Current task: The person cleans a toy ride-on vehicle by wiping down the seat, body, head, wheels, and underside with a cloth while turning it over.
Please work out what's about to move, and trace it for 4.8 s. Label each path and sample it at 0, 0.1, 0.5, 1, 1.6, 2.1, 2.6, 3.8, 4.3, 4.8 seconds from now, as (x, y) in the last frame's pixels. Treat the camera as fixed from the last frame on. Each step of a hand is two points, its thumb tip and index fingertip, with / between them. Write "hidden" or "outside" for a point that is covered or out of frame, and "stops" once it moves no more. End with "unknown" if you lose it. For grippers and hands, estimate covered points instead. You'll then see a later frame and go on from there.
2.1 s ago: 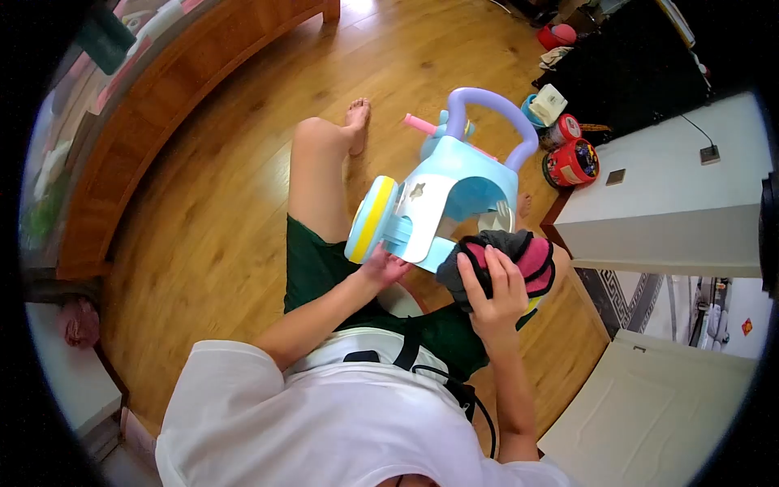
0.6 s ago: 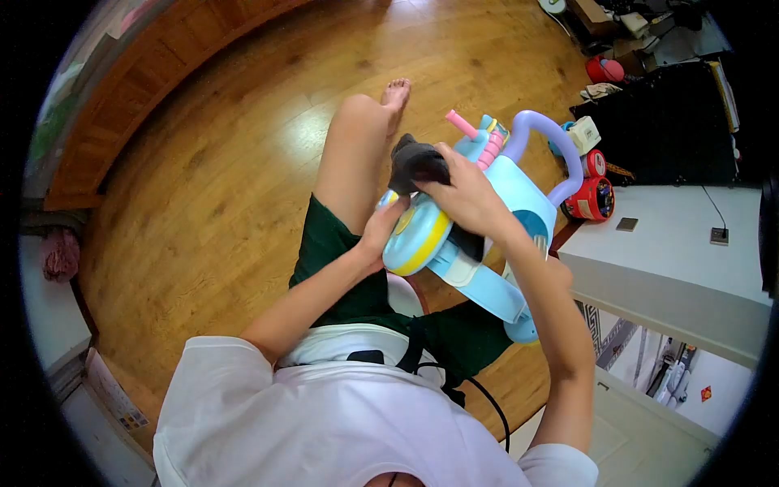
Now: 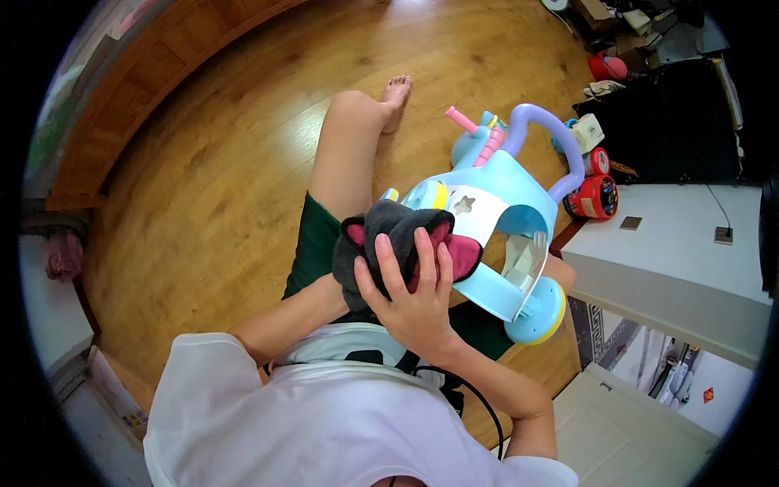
pastel blue toy ride-on vehicle: (487, 207) (488, 206) (500, 206) (480, 213) (499, 198) (500, 204) (476, 201) (443, 182) (462, 175) (481, 218)
dark grey and pink cloth: (399, 247) (400, 244) (403, 198) (420, 174) (381, 247) (422, 186) (562, 131) (428, 197) (443, 171) (455, 188)
left hand: (387, 228)/(414, 222) (397, 229)/(421, 219) (388, 213)/(409, 231) (383, 195)/(411, 207) (391, 213)/(415, 214) (397, 212)/(415, 215) (396, 224)/(411, 221) (419, 220)/(436, 220) (421, 224)/(434, 220) (414, 214)/(430, 206)
right hand: (382, 280)/(365, 261) (386, 272)/(368, 253) (409, 202)/(411, 165) (402, 170)/(401, 156) (380, 267)/(377, 231) (438, 158)/(437, 129) (578, 138)/(604, 111) (419, 187)/(414, 191) (415, 175)/(409, 179) (468, 187)/(447, 185)

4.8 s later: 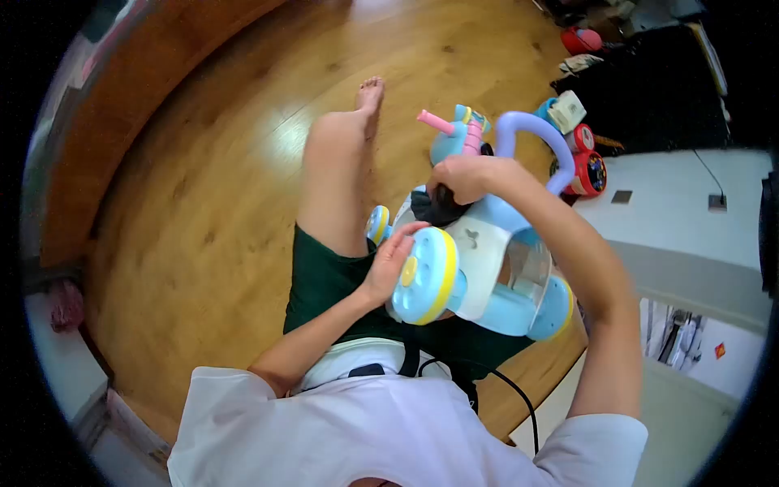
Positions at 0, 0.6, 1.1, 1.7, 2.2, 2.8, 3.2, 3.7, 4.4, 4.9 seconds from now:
pastel blue toy ride-on vehicle: (481, 231) (495, 232) (500, 241) (505, 241) (497, 233) (496, 236) (496, 235) (495, 234) (495, 237) (479, 247)
dark grey and pink cloth: (448, 201) (558, 234) (560, 291) (568, 271) (542, 247) (557, 277) (546, 248) (533, 235) (557, 288) (529, 241)
left hand: (411, 238)/(425, 225) (407, 226)/(420, 218) (411, 230)/(428, 237) (550, 166)/(532, 156) (547, 167)/(539, 158) (545, 165)/(537, 158) (546, 167)/(535, 159) (542, 168)/(535, 157) stops
right hand: (461, 198)/(438, 199) (566, 259)/(565, 235) (558, 306)/(572, 286) (569, 277)/(586, 259) (532, 222)/(536, 208) (551, 260)/(554, 251) (528, 215)/(527, 203) (513, 200)/(511, 189) (569, 270)/(574, 263) (524, 267)/(533, 237)

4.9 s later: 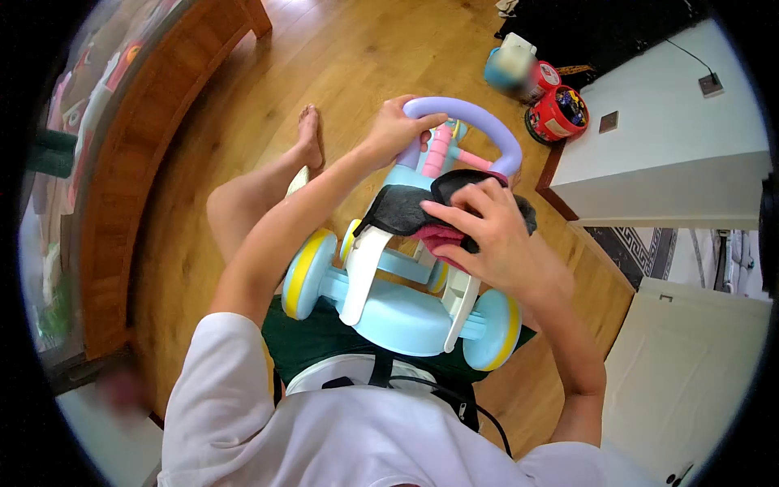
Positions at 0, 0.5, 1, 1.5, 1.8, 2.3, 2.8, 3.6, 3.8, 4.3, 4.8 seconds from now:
pastel blue toy ride-on vehicle: (411, 239) (401, 227) (420, 223) (398, 245) (397, 223) (404, 237) (420, 231) stops
dark grey and pink cloth: (441, 213) (456, 206) (497, 274) (415, 222) (417, 247) (465, 277) (478, 238) (474, 294) (476, 308) (539, 242) (475, 202)
left hand: (445, 115)/(435, 112) (445, 116)/(434, 114) (443, 117)/(432, 114) (440, 120)/(434, 115) (439, 119)/(433, 114) (440, 124)/(434, 117) (439, 122)/(434, 113) (435, 120)/(425, 114) (432, 121)/(422, 115) (431, 120)/(423, 114) (426, 118)/(417, 113)
right hand: (451, 247)/(439, 206) (444, 232)/(444, 226) (494, 259)/(501, 252) (389, 238)/(376, 216) (355, 306)/(344, 292) (456, 362)/(436, 353) (483, 271)/(488, 223) (458, 344)/(451, 332) (446, 376)/(440, 368) (528, 276)/(547, 229) (473, 235)/(476, 222)

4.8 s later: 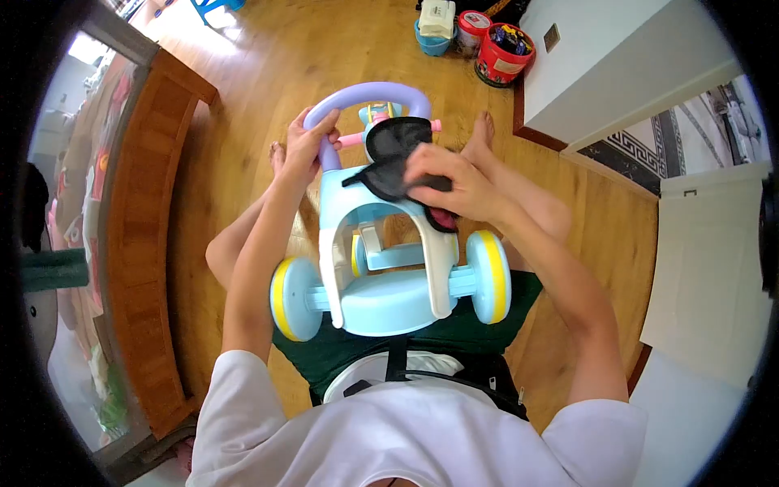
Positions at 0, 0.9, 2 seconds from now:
pastel blue toy ride-on vehicle: (380, 209) (378, 213) (344, 226)
dark grey and pink cloth: (402, 164) (446, 332) (357, 166)
left hand: (337, 111)/(332, 111) (315, 116)/(312, 117) (289, 110)/(278, 123)
right hand: (413, 197)/(412, 184) (475, 291)/(453, 282) (353, 199)/(348, 170)

